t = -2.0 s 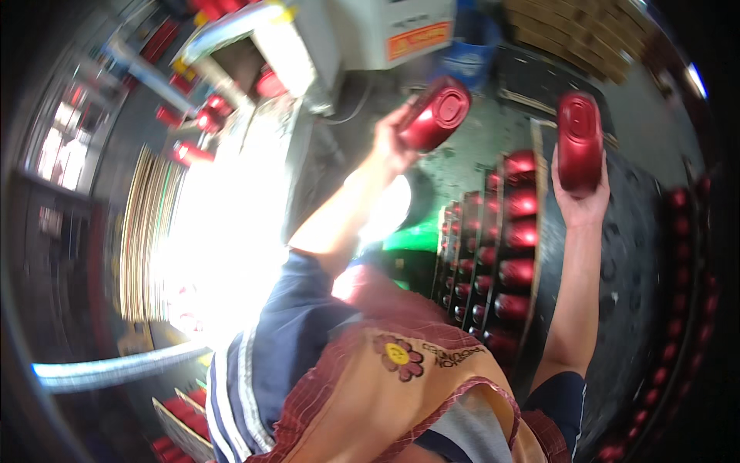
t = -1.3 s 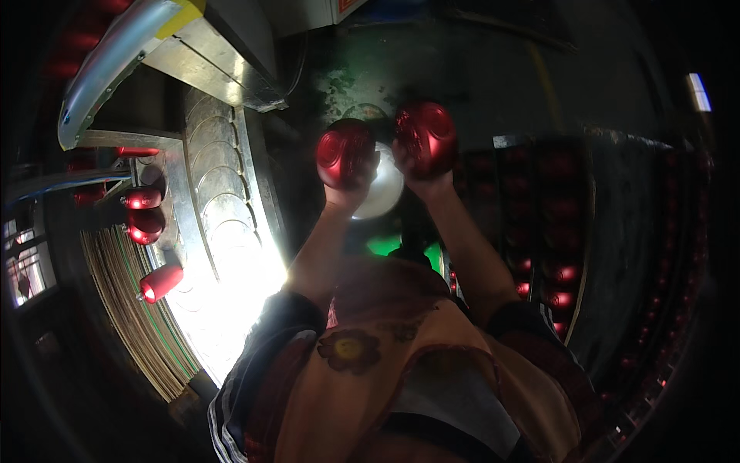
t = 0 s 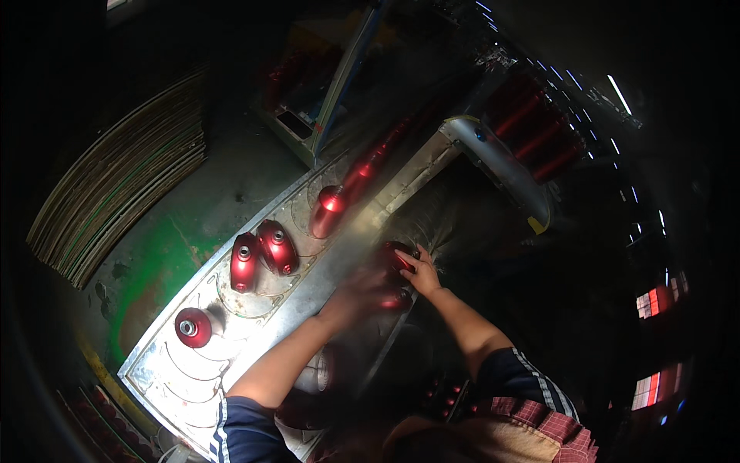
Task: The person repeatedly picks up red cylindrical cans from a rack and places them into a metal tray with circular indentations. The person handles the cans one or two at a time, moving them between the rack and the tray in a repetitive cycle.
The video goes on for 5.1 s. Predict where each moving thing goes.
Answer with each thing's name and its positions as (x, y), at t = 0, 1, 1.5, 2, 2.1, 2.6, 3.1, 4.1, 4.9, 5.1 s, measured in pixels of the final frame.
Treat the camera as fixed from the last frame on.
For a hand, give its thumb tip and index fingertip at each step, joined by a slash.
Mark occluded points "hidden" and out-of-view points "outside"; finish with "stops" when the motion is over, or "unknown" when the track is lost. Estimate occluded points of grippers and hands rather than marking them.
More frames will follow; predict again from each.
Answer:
flat oval red bottle: (391, 300) (391, 300) (384, 281) (420, 241) (431, 235) (431, 235) hidden hidden hidden hidden
flat oval red bottle: (399, 257) (429, 209) (429, 209) (429, 209) (429, 209) (429, 209) hidden hidden hidden hidden
flat oval red bottle: (244, 262) (219, 357) (345, 337) (392, 270) (398, 256) (450, 213) hidden hidden hidden hidden
flat oval red bottle: hidden hidden hidden hidden hidden hidden hidden (590, 430) (500, 236) (484, 233)
flat oval red bottle: hidden hidden hidden hidden hidden hidden hidden hidden (578, 253) (546, 246)
left hand: (372, 307)/(386, 298) (203, 353)/(192, 338) (350, 345)/(338, 335) (396, 276)/(384, 269) (400, 262)/(388, 251) (459, 230)/(455, 222) (555, 291)/(555, 292) (623, 426)/(630, 423) (527, 218)/(532, 233) (506, 216)/(519, 228)
right hand: (402, 273)/(397, 250) (394, 329)/(400, 300) (377, 293)/(382, 267) (415, 261)/(427, 239) (440, 263)/(446, 243) (544, 299)/(546, 290) (611, 412)/(622, 409) unknown

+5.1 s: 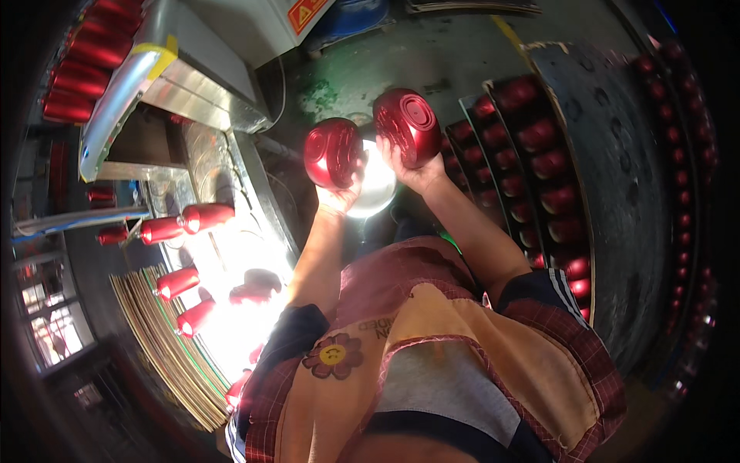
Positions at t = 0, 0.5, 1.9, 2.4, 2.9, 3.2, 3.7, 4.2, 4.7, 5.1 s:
flat oval red bottle: (333, 153) (320, 158) (220, 122) hidden hidden hidden hidden hidden hidden hidden
flat oval red bottle: (407, 127) (375, 110) (210, 99) hidden hidden hidden hidden hidden hidden hidden
flat oval red bottle: hidden hidden (189, 225) (203, 251) (203, 251) (203, 251) hidden hidden hidden hidden
red cylindrical bottle: hidden hidden hidden hidden hidden hidden outside (374, 440) (330, 414) (329, 413)
red cylindrical bottle: hidden hidden hidden hidden hidden hidden (488, 450) (435, 435) (373, 418) (371, 422)
left hand: (315, 151)/(347, 138) (298, 157)/(325, 136) (188, 214)/(171, 213) (196, 312)/(186, 310) (361, 391)/(357, 390) (462, 446)/(465, 457) (478, 454)/(479, 457) (429, 456)/(420, 451) (362, 425)/(356, 421) (359, 427)/(353, 422)
right hand: (417, 123)/(387, 120) (388, 102)/(364, 106) (264, 102)/(251, 95) (270, 150)/(258, 147) (282, 295)/(279, 303) (374, 420)/(371, 434) (444, 462)/outside (355, 449)/(354, 446) (325, 422)/(331, 426) (328, 424)/(333, 423)

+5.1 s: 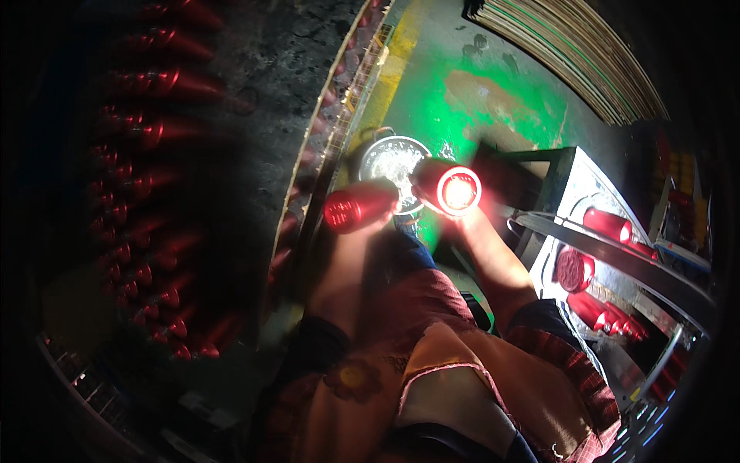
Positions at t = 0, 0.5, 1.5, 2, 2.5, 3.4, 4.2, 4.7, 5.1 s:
red cylindrical bottle: (446, 188) (303, 6) (274, 23) stops
red cylindrical bottle: (360, 206) (256, 93) (241, 87) stops
red cylindrical bottle: hidden hidden (178, 236) (355, 206) (405, 192) (218, 139) stops
red cylindrical bottle: hidden hidden (224, 334) (297, 271) (340, 210) (196, 184) stops
red cylindrical bottle: hidden hidden hidden hidden hidden (124, 246) (213, 269) (351, 191) (378, 171)
red cylindrical bottle: hidden hidden hidden hidden hidden hidden (204, 344) (284, 208) (315, 158)
left hand: (366, 182)/(385, 184) (268, 83)/(253, 62) (232, 328)/(216, 327) (284, 247)/(296, 229) (357, 196)/(371, 195) (186, 266)/(167, 260) (187, 345)/(177, 330) (288, 184)/(310, 182) (317, 153)/(333, 155)
right hand: (436, 170)/(419, 166) (296, 8)/outside (192, 257)/(169, 251) (377, 173)/(365, 174) (420, 157)/(402, 162) (226, 154)/(186, 146) (218, 278)/(197, 261) (374, 162)/(353, 169) (391, 144)/(364, 146)

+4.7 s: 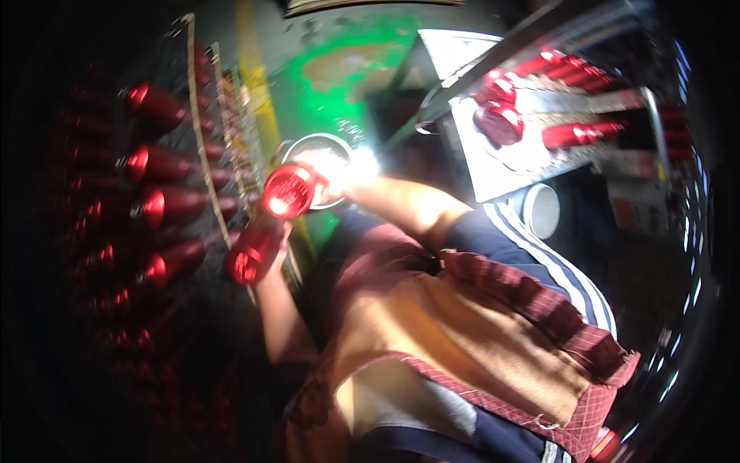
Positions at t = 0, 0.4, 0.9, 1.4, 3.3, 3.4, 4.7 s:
red cylindrical bottle: (294, 190) (302, 158) (546, 205) (589, 138) hidden hidden hidden
red cylindrical bottle: (256, 249) (253, 198) (318, 246) (518, 138) hidden hidden hidden
red cylindrical bottle: hidden hidden hidden hidden (184, 409) (181, 402) (394, 143)
red cylindrical bottle: hidden hidden hidden hidden outside outside (285, 196)
left hand: (244, 228)/(260, 213) (251, 193)/(264, 184) (296, 206)/(319, 199) (516, 141)/(523, 129) (276, 397)/(255, 409) (275, 394)/(255, 406) (284, 186)/(293, 174)
right hand: (294, 155)/(283, 175) (296, 132)/(278, 150) (561, 183)/(551, 167) (577, 132)/(583, 124) (198, 358)/(164, 377) (193, 358)/(163, 377) (359, 121)/(329, 135)

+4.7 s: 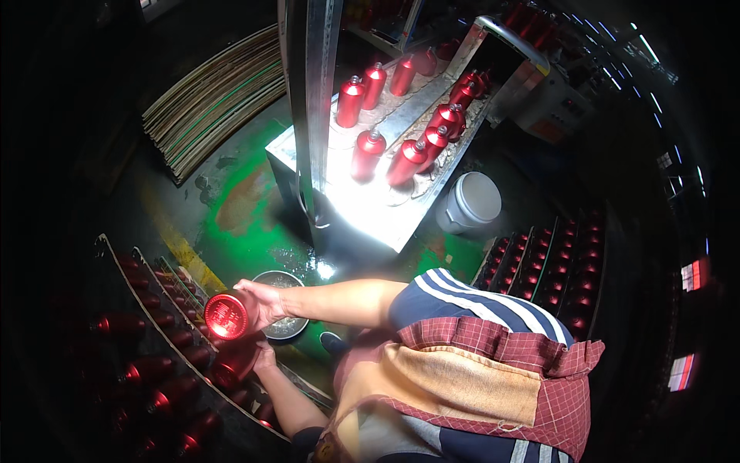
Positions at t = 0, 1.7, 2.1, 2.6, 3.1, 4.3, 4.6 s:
red cylindrical bottle: (232, 315) (419, 51) (444, 33) (444, 33) hidden hidden hidden
red cylindrical bottle: (235, 361) (450, 102) (450, 87) (450, 87) hidden hidden hidden
red cylindrical bottle: hidden hidden hidden hidden hidden (289, 297) (293, 282)
red cylindrical bottle: hidden hidden hidden hidden hidden (309, 370) (281, 347)
left hand: (239, 347)/(239, 334) (427, 144)/(422, 131) (435, 129)/(426, 117) (456, 127)/(454, 121) (373, 416)/(358, 422) (281, 355)/(285, 343) (262, 329)/(274, 312)
right hand: (233, 286)/(224, 307) (372, 83)/(363, 74) (433, 103)/(428, 88) (437, 99)/(436, 96) (365, 186)/(353, 176) (259, 277)/(253, 293) (259, 260)/(257, 278)

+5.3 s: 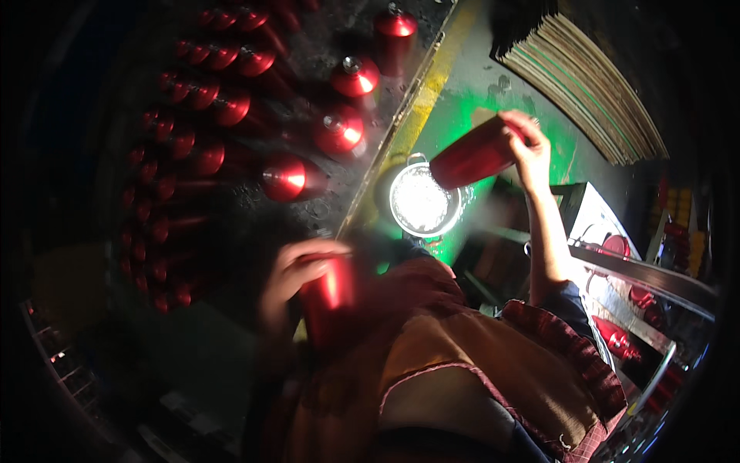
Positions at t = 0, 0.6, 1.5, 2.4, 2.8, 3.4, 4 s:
red cylindrical bottle: (474, 154) (314, 25) (307, 26) hidden hidden hidden hidden
red cylindrical bottle: (330, 295) (260, 227) (256, 216) hidden hidden hidden hidden
red cylindrical bottle: hidden (267, 65) (269, 56) (443, 199) (452, 207) (559, 381) (609, 339)
red cylindrical bottle: hidden (209, 160) (211, 160) (375, 197) (378, 173) (463, 298) (634, 317)
left hand: (324, 267)/(342, 251) (277, 224)/(265, 212) (226, 159)/(215, 141) (378, 178)/(398, 182) (391, 167)/(401, 167) (485, 254)/(494, 253) (655, 297)/(664, 281)
right hand: (507, 134)/(503, 118) (297, 16)/(292, 1) (264, 63)/(247, 49) (474, 181)/(453, 176) (476, 181)/(458, 177) (583, 383)/(586, 374) (603, 337)/(614, 334)

